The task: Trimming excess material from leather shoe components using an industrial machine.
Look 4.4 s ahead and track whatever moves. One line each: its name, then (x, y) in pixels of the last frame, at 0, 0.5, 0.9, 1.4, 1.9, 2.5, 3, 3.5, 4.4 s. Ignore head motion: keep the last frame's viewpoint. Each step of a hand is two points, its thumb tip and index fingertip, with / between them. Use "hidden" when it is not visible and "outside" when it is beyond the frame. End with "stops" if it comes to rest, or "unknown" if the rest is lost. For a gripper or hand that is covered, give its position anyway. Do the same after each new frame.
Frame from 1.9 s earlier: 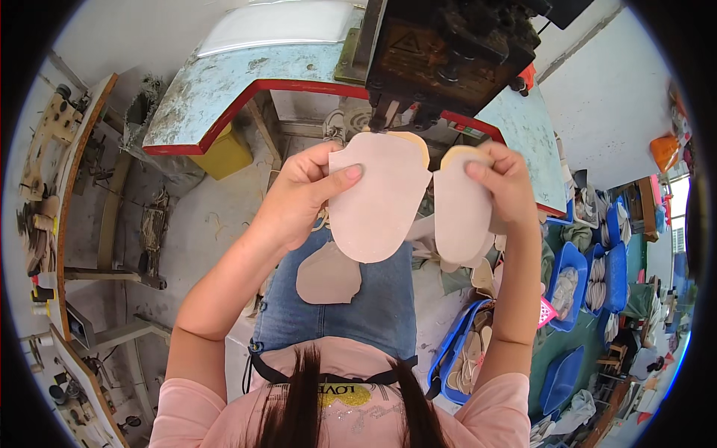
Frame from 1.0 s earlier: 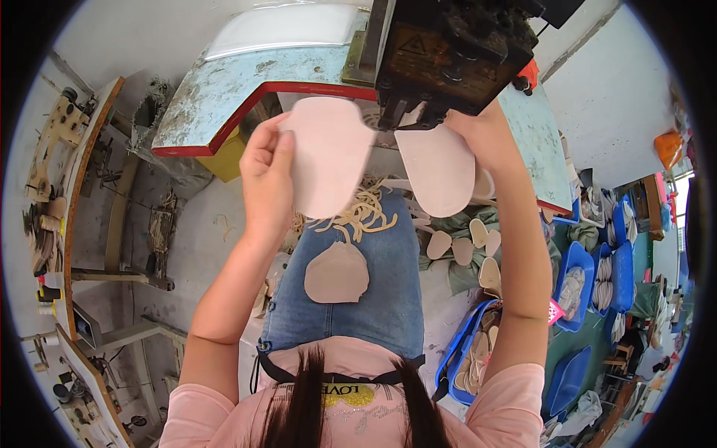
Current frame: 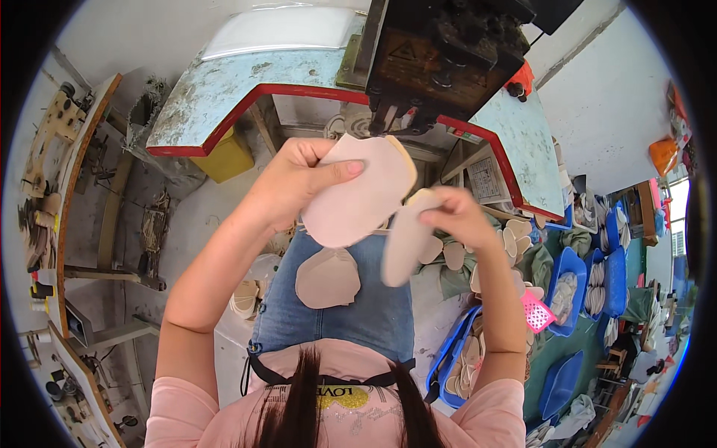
beige leather shoe piece: (361, 189) (371, 191) (355, 180) (331, 278) (325, 282) (325, 282) (325, 282) hidden hidden
beige leather shoe piece: (408, 237) (457, 174) (447, 159) (404, 186) (358, 181) (367, 196) (384, 188) (333, 278) (329, 280)
beige leather shoe piece: hidden hidden hidden (437, 228) (371, 234) (458, 198) (458, 155) (419, 181) (371, 192)
left hand: (362, 168)/(368, 167) (346, 184)/(353, 174) (324, 171)/(332, 159) (335, 267)/(340, 251) (365, 155)/(369, 160) (342, 172)/(351, 169) (351, 203)/(359, 187) (334, 250)/(338, 245) (363, 163)/(372, 164)
right hand: (421, 217)/(416, 208) (453, 123)/(453, 120) (433, 95)/(441, 98) (424, 143)/(429, 140) (387, 185)/(386, 174) (462, 158)/(462, 156) (441, 88)/(442, 85) (433, 139)/(436, 133) (456, 194)/(455, 188)

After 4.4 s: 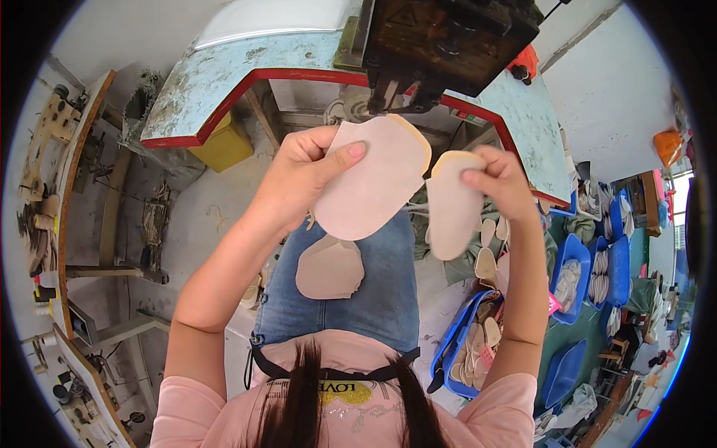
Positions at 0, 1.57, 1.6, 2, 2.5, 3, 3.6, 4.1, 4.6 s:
beige leather shoe piece: (372, 176) (324, 269) (324, 269) (324, 269) (324, 269) (324, 269) hidden hidden hidden
beige leather shoe piece: (455, 204) (399, 170) (397, 170) (352, 165) (370, 177) (382, 168) (332, 269) (326, 271) (326, 271)
beige leather shoe piece: hidden (445, 231) (447, 230) (380, 208) (469, 179) (458, 138) (413, 168) (359, 164) (379, 180)
beige leather shoe piece: hidden hidden hidden hidden hidden hidden (459, 216) (466, 203) (472, 191)
left hand: (363, 146)/(373, 146) (346, 190)/(350, 180) (348, 181)/(354, 174) (364, 139)/(370, 142) (350, 158)/(359, 153) (352, 182)/(359, 167) (334, 247)/(338, 235) (369, 139)/(372, 141) (362, 156)/(370, 150)
right hand: (462, 178)/(460, 172) (437, 134)/(442, 137) (434, 133)/(440, 138) (398, 184)/(395, 166) (473, 138)/(472, 133) (448, 72)/(453, 73) (431, 122)/(436, 124) (392, 167)/(395, 162) (474, 151)/(473, 147)

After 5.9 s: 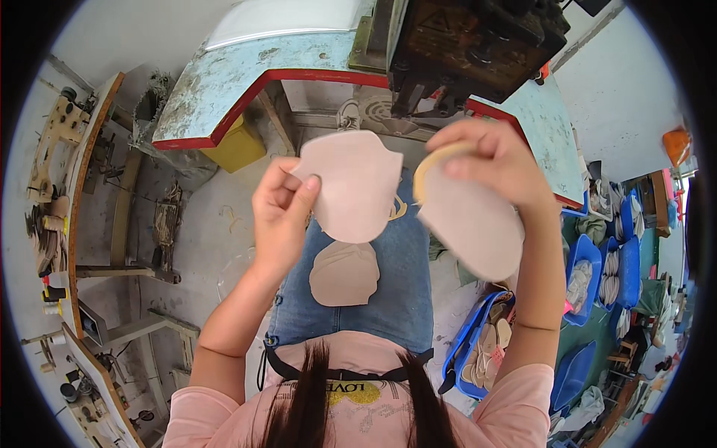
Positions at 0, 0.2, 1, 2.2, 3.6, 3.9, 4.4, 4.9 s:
stack of beige leather pieces: (344, 274) (344, 274) (344, 274) (328, 298) (354, 290) (352, 294) (311, 320) (270, 333)
beige leather shoe piece: (351, 185) (371, 185) (353, 274) hidden hidden hidden hidden hidden
beige leather shoe piece: (468, 213) (440, 231) (435, 182) (179, 246) (408, 286) (424, 286) (411, 300) (327, 270)
left hand: (314, 175)/(314, 165) (342, 180)/(341, 173) (356, 250)/(363, 239) (347, 285)/(344, 255) (324, 253)/(320, 247) (350, 255)/(345, 242) (330, 315)/(326, 261) (278, 338)/(272, 295)
right hand: (448, 157)/(440, 145) (425, 188)/(425, 181) (454, 130)/(454, 131) (175, 184)/(191, 164) (430, 263)/(427, 268) (450, 258)/(446, 252) (435, 255)/(431, 248) (343, 237)/(342, 237)

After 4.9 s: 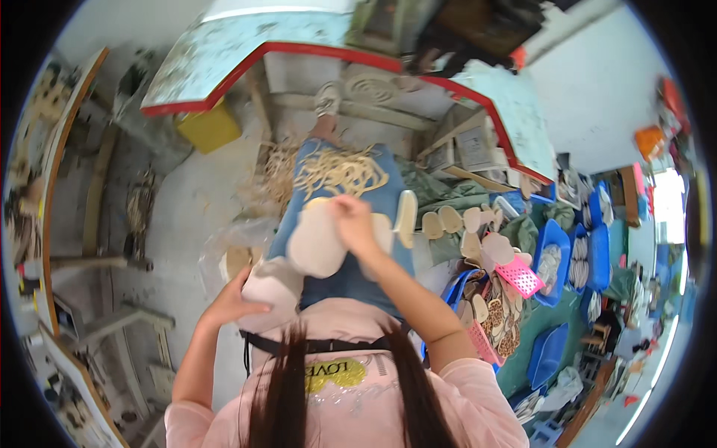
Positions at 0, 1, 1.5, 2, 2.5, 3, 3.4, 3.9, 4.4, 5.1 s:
stack of beige leather pieces: (272, 293) (291, 288) (295, 284) (305, 274) (292, 279) (327, 255) (242, 185) (318, 216) (230, 272) hidden
beige leather shoe piece: (318, 237) (330, 242) (330, 242) (330, 242) (330, 242) (330, 242) (330, 242) (330, 242) (330, 242) (369, 209)
beige leather shoe piece: hidden (378, 252) (378, 252) (378, 252) (378, 252) (378, 252) (378, 252) (378, 252) (378, 252) (422, 221)
white elastic band: hidden hidden (490, 32) (368, 207) (337, 255) (330, 219) (299, 202) (321, 214) hidden hidden
left hand: (268, 311)/(259, 267) (272, 288)/(279, 269) (279, 295)/(281, 267) (303, 290)/(294, 257) (292, 298)/(283, 268) (318, 262)/(305, 245) (238, 190)/(246, 185) (312, 237)/(301, 215) (234, 280)/(216, 274) (363, 209)/(367, 206)
right hand: (332, 206)/(330, 207) (462, 55)/(463, 54) (503, 21)/(499, 21) (372, 207)/(363, 177) (321, 282)/(312, 232) (323, 228)/(314, 172) (404, 214)/(389, 215) (328, 225)/(315, 168) (344, 204)/(341, 198) (386, 207)/(390, 198)

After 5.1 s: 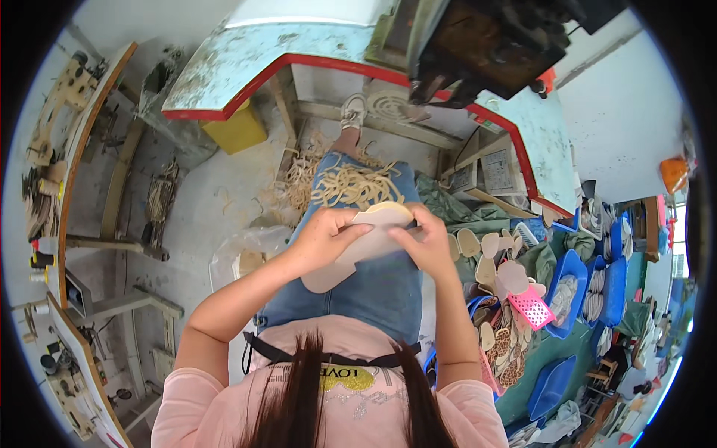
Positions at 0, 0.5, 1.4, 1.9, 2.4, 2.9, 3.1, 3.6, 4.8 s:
beige leather shoe piece: (372, 232) (432, 160) (418, 159) (424, 156) (374, 121) (337, 256) stops
beige leather shoe piece: (428, 247) (467, 222) (476, 196) (494, 142) (466, 147) (421, 155) (411, 156) (402, 149) (424, 161)
beige leather shoe piece: hidden hidden hidden (527, 177) (504, 174) (453, 214) (449, 228) (418, 211) (489, 133)
left hand: (367, 230)/(372, 227) (416, 144)/(422, 146) (393, 142)/(402, 140) (387, 169)/(395, 158) (326, 116)/(332, 103) (338, 200)/(338, 183) (395, 133)/(400, 145) (408, 127)/(408, 140) (396, 175)/(407, 163)
right hand: (392, 229)/(397, 220) (488, 208)/(490, 203) (493, 169)/(490, 166) (490, 86)/(486, 85) (472, 85)/(473, 92) (455, 127)/(461, 133) (456, 138)/(457, 149) (424, 163)/(424, 150) (486, 72)/(480, 69)

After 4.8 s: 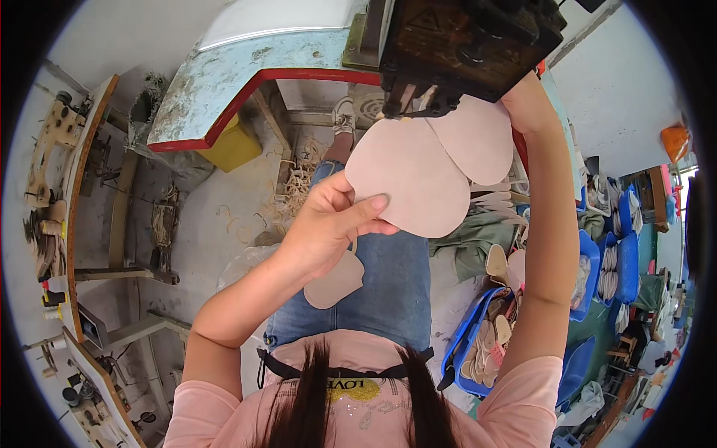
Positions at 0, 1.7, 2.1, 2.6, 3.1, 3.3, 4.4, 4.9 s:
beige leather shoe piece: (408, 176) (332, 280) (332, 280) (332, 280) hidden hidden hidden hidden
beige leather shoe piece: (475, 139) (392, 185) (404, 178) (346, 210) (329, 280) (329, 280) (329, 280) hidden
beige leather shoe piece: hidden (491, 183) (483, 141) (462, 167) (396, 165) (365, 174) (380, 172) (339, 283)
beige leather shoe piece: hidden hidden hidden hidden (420, 214) (393, 212) (472, 146) (415, 229)
left hand: (381, 194)/(391, 177) (376, 162)/(384, 151) (385, 190)/(390, 174) (325, 190)/(334, 178) (374, 157)/(382, 155) (379, 141)/(385, 144) (335, 177)/(342, 159) (337, 260)/(344, 237)
right hand: (467, 65)/(460, 63) (488, 136)/(490, 135) (466, 67)/(464, 60) (453, 105)/(453, 98) (428, 139)/(435, 146) (407, 180)/(405, 165) (463, 72)/(460, 64) (419, 198)/(427, 194)

